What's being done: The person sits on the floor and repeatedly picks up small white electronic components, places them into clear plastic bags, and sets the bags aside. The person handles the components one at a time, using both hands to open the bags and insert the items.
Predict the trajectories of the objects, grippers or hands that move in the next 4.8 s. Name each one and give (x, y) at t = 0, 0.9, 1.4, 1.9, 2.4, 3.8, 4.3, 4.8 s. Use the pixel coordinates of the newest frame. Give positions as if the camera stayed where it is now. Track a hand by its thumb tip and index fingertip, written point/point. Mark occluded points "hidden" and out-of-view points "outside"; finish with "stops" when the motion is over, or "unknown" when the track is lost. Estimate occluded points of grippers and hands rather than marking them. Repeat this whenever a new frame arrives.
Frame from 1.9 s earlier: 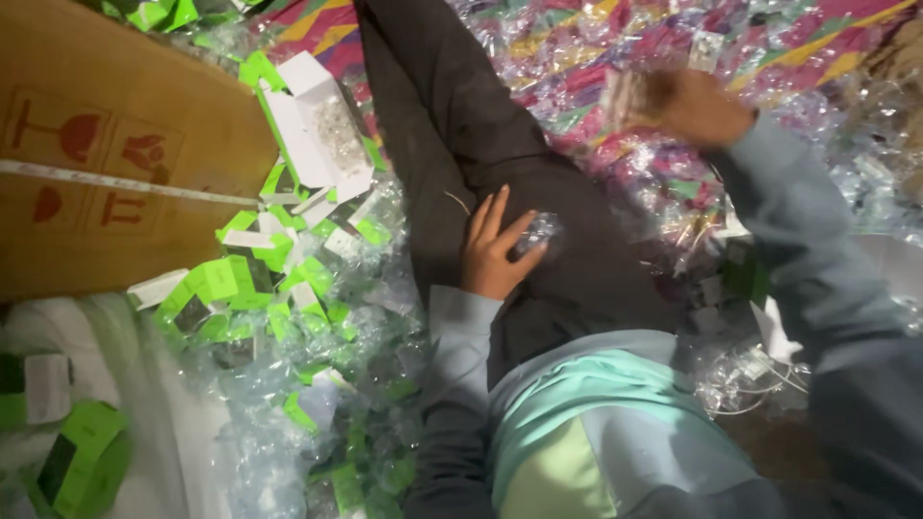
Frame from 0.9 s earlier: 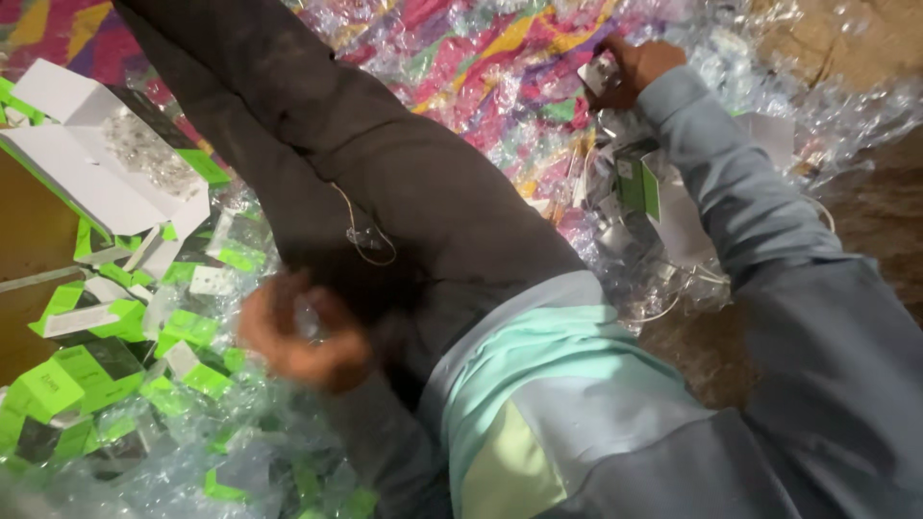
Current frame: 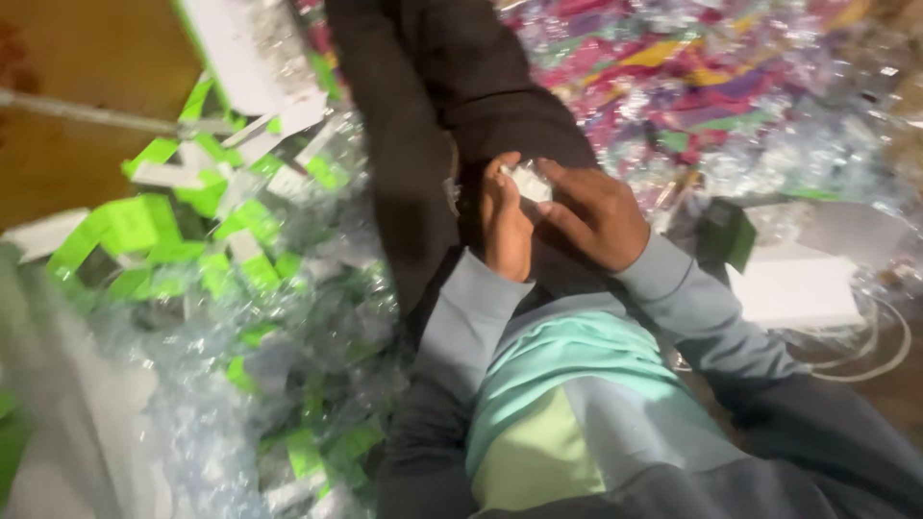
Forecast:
small white socket module: (529, 183) (482, 201) (479, 198) (474, 197) (476, 205) (466, 173) (467, 172) (474, 162)
small thin screwdriver: hidden hidden (498, 203) (495, 198) (497, 174) (497, 169) (499, 176) hidden
left hand: (505, 181)/(519, 153) (444, 179)/(476, 187) (443, 174)/(469, 182) (451, 175)/(468, 179) (454, 178)/(466, 179) (470, 172)/(461, 141) (470, 170)/(461, 146) (478, 160)/(460, 136)
right hand: (554, 212)/(550, 166) (515, 226)/(491, 197) (493, 220)/(493, 193) (490, 210)/(492, 193) (499, 187)/(497, 183) (484, 198)/(490, 161) (493, 186)/(498, 168) (480, 172)/(487, 148)

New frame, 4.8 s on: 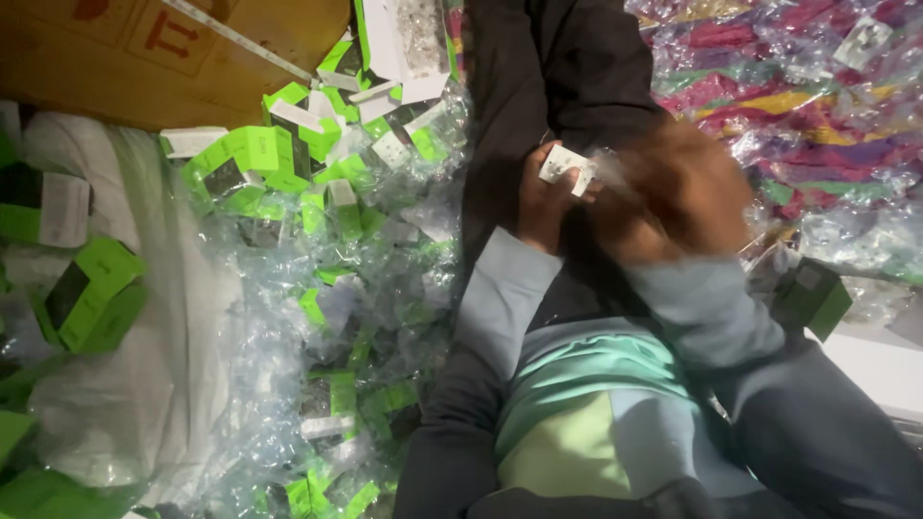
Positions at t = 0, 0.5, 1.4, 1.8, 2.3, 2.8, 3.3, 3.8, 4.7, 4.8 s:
small white socket module: (567, 170) (546, 167) (557, 198) (579, 213) (563, 214) (567, 212) (559, 178) (403, 217) hidden hidden
clear plastic bag: hidden hidden hidden hidden hidden (585, 186) (619, 163) hidden hidden hidden
left hand: (572, 169)/(559, 143) (531, 160)/(544, 153) (567, 187)/(561, 168) (584, 207)/(593, 188) (498, 177)/(559, 151) (506, 179)/(581, 148) (553, 173)/(570, 153) (408, 225)/(407, 197) (558, 259)/(567, 252) (527, 256)/(534, 249)
right hand: (603, 170)/(621, 148) (558, 190)/(583, 168) (599, 189)/(594, 179) (693, 99)/(698, 85) (577, 231)/(574, 182) (574, 189)/(578, 195) (640, 135)/(641, 166) (537, 272)/(530, 239) (756, 80)/(781, 65) (755, 131)/(768, 109)

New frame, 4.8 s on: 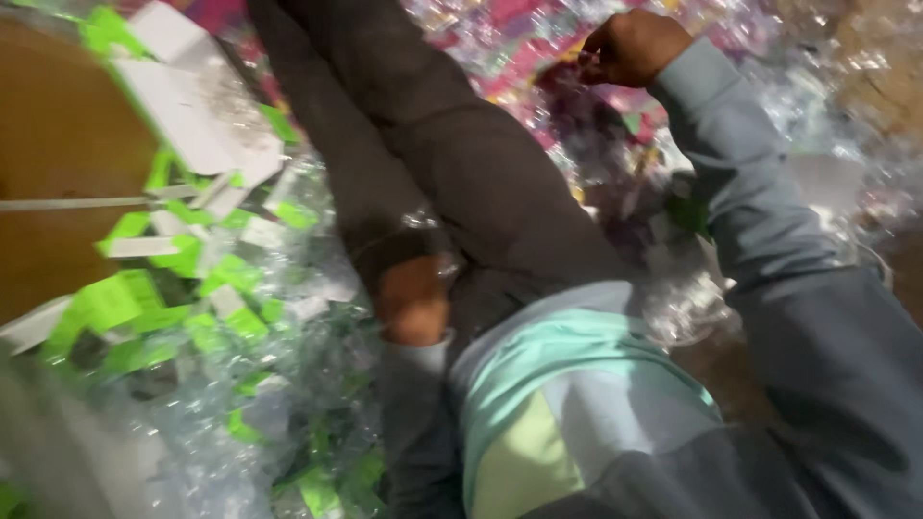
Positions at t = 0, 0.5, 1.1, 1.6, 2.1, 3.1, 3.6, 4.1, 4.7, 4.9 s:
small white socket module: hidden hidden hidden (541, 165) (500, 144) (462, 177) (430, 176) (452, 175) stops
small thin screwdriver: hidden hidden hidden hidden hidden (509, 181) hidden hidden (480, 179) hidden
clear plastic bag: hidden hidden hidden (593, 157) (516, 186) (495, 236) hidden hidden hidden hidden
left hand: (433, 275)/(437, 266) (293, 297)/(287, 293) (424, 237)/(416, 232) (541, 181)/(541, 158) (499, 174)/(509, 155) (461, 187)/(458, 164) (408, 187)/(422, 165) (446, 179)/(438, 159) (463, 183)/(452, 161) (459, 187)/(449, 163)
right hand: (583, 74)/(586, 49) (666, 162)/(672, 126) (681, 151)/(704, 103) (607, 157)/(593, 134) (590, 123)/(588, 73) (527, 197)/(507, 177) (508, 236)/(494, 227) (488, 180)/(481, 153) (484, 187)/(481, 166) (480, 183)/(481, 168)

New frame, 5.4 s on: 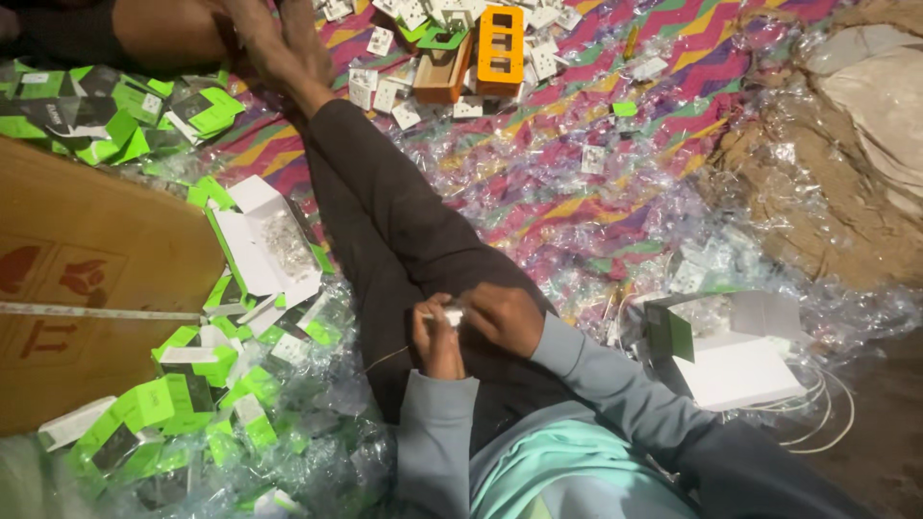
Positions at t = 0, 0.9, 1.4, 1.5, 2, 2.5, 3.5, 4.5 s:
small white socket module: (451, 316) (444, 313) (447, 315) (450, 317) (457, 325) (465, 329) (464, 318) (462, 315)
small thin screwdriver: hidden hidden hidden hidden (485, 315) (478, 322) hidden (539, 278)
left hand: (440, 317)/(441, 307) (454, 309)/(444, 297) (442, 320)/(443, 300) (440, 322)/(442, 297) (454, 320)/(443, 305) (466, 316)/(465, 305) (469, 328)/(467, 300) (459, 318)/(461, 293)
right hand: (468, 310)/(466, 297) (458, 299)/(458, 298) (519, 243)/(521, 236) (531, 244)/(535, 232) (479, 322)/(486, 307) (480, 320)/(473, 314) (594, 220)/(614, 216) (540, 284)/(542, 269)

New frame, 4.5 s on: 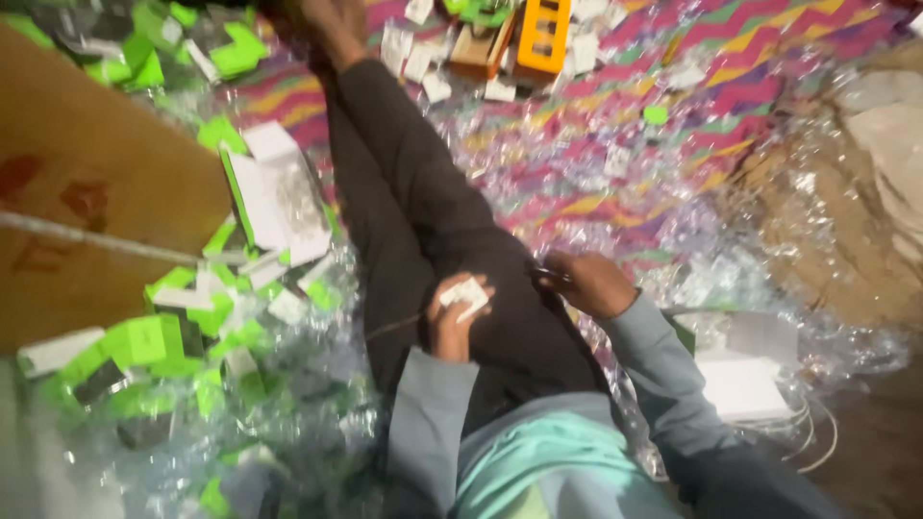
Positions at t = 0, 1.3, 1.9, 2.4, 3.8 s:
small white socket module: (464, 298) (461, 301) (456, 273) (454, 291) hidden
left hand: (462, 301)/(466, 276) (465, 280)/(462, 263) (427, 270)/(454, 259) (424, 273)/(454, 267) (443, 292)/(459, 282)
right hand: (548, 278)/(552, 264) (456, 280)/(451, 268) (448, 285)/(449, 257) (453, 315)/(448, 292) (534, 243)/(538, 219)

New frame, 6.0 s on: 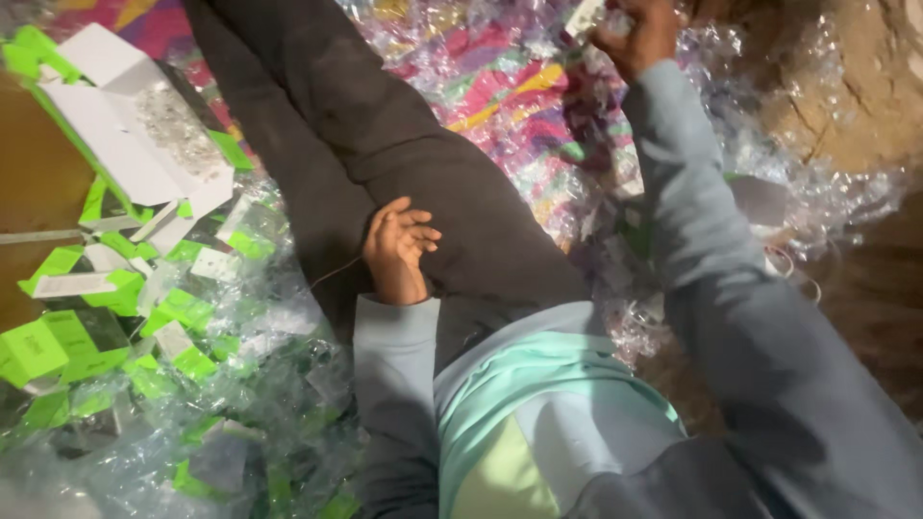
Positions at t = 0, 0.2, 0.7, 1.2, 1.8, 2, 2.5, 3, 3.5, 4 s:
small white socket module: (584, 17) (566, 62) (452, 207) (418, 227) (407, 227) (412, 226) (406, 240) (408, 228) (400, 233) (401, 231)
small thin screwdriver: hidden hidden hidden hidden hidden hidden (423, 230) (421, 216) (418, 203) (410, 200)
left hand: (388, 215)/(404, 200) (404, 213)/(416, 190) (438, 215)/(449, 191) (390, 212)/(406, 204) (405, 212)/(405, 207) (387, 220)/(398, 213) (389, 216)/(399, 217) (405, 213)/(402, 211) (402, 240)/(393, 223) (403, 219)/(391, 207)
right hand: (584, 28)/outside (571, 97)/(583, 58) (496, 171)/(492, 148) (520, 158)/(509, 118) (458, 243)/(438, 236) (468, 248)/(444, 237) (426, 245)/(418, 226) (422, 228)/(429, 222) (423, 216)/(425, 216) (411, 213)/(418, 211)

